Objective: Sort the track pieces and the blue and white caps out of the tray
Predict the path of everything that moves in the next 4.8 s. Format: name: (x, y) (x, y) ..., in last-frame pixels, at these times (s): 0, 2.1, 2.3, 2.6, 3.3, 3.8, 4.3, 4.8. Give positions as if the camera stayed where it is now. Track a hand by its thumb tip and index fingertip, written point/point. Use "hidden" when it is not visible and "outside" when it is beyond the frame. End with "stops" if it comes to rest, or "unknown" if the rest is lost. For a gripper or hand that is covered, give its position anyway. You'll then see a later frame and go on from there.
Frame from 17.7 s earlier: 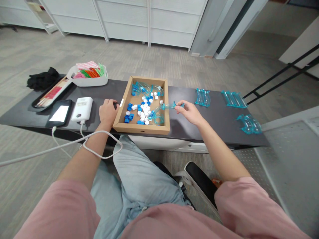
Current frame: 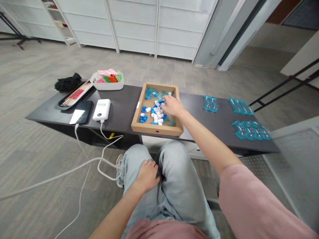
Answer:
straight teal track piece: (159, 96) (229, 104) stops
wavy teal track pieces: (210, 104) (210, 104) (210, 104) (211, 103) (215, 102) stops
curved teal track piece: hidden hidden hidden hidden hidden (162, 95) (167, 91) (179, 102)
right hand: (161, 106)/(161, 101) (227, 109)/(229, 108) (219, 105)/(220, 100) (206, 109)/(206, 105) (211, 110)/(214, 106) (167, 99)/(166, 98) (170, 95)/(169, 93) (187, 109)/(184, 108)

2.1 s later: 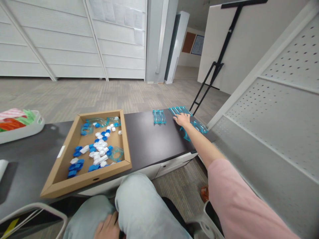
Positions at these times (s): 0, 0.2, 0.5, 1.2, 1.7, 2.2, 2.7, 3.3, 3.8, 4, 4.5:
curved teal track piece: hidden hidden hidden hidden (106, 122) (108, 117) (123, 127) (127, 133) (138, 134) (163, 134) (178, 132)
right hand: (174, 117)/(175, 115) (165, 116)/(166, 111) (157, 122)/(157, 119) (161, 122)/(163, 117) (112, 125)/(113, 124) (113, 120)/(113, 118) (134, 131)/(133, 130) (134, 137)/(130, 134) (142, 141)/(137, 138) (164, 140)/(161, 136) (174, 139)/(175, 135)

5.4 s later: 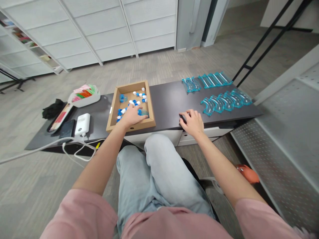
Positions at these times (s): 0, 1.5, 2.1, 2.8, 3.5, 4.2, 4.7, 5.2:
curved teal track piece: (143, 113) (196, 108) (198, 106) stops
short teal track piece: hidden (144, 115) (144, 115) (140, 107) (174, 80) (175, 83) stops
short teal track piece: (124, 98) (124, 98) (124, 98) (124, 98) (124, 98) (123, 98) (123, 99) (125, 89)
left hand: (147, 116)/(143, 110) (194, 106)/(194, 98) (157, 91)/(156, 80) (143, 113)/(143, 104) (176, 87)/(173, 80) (161, 71)/(158, 66) (126, 103)/(127, 99) (128, 88)/(126, 83)
right hand: (181, 119)/(179, 115) (177, 121)/(176, 121) stops

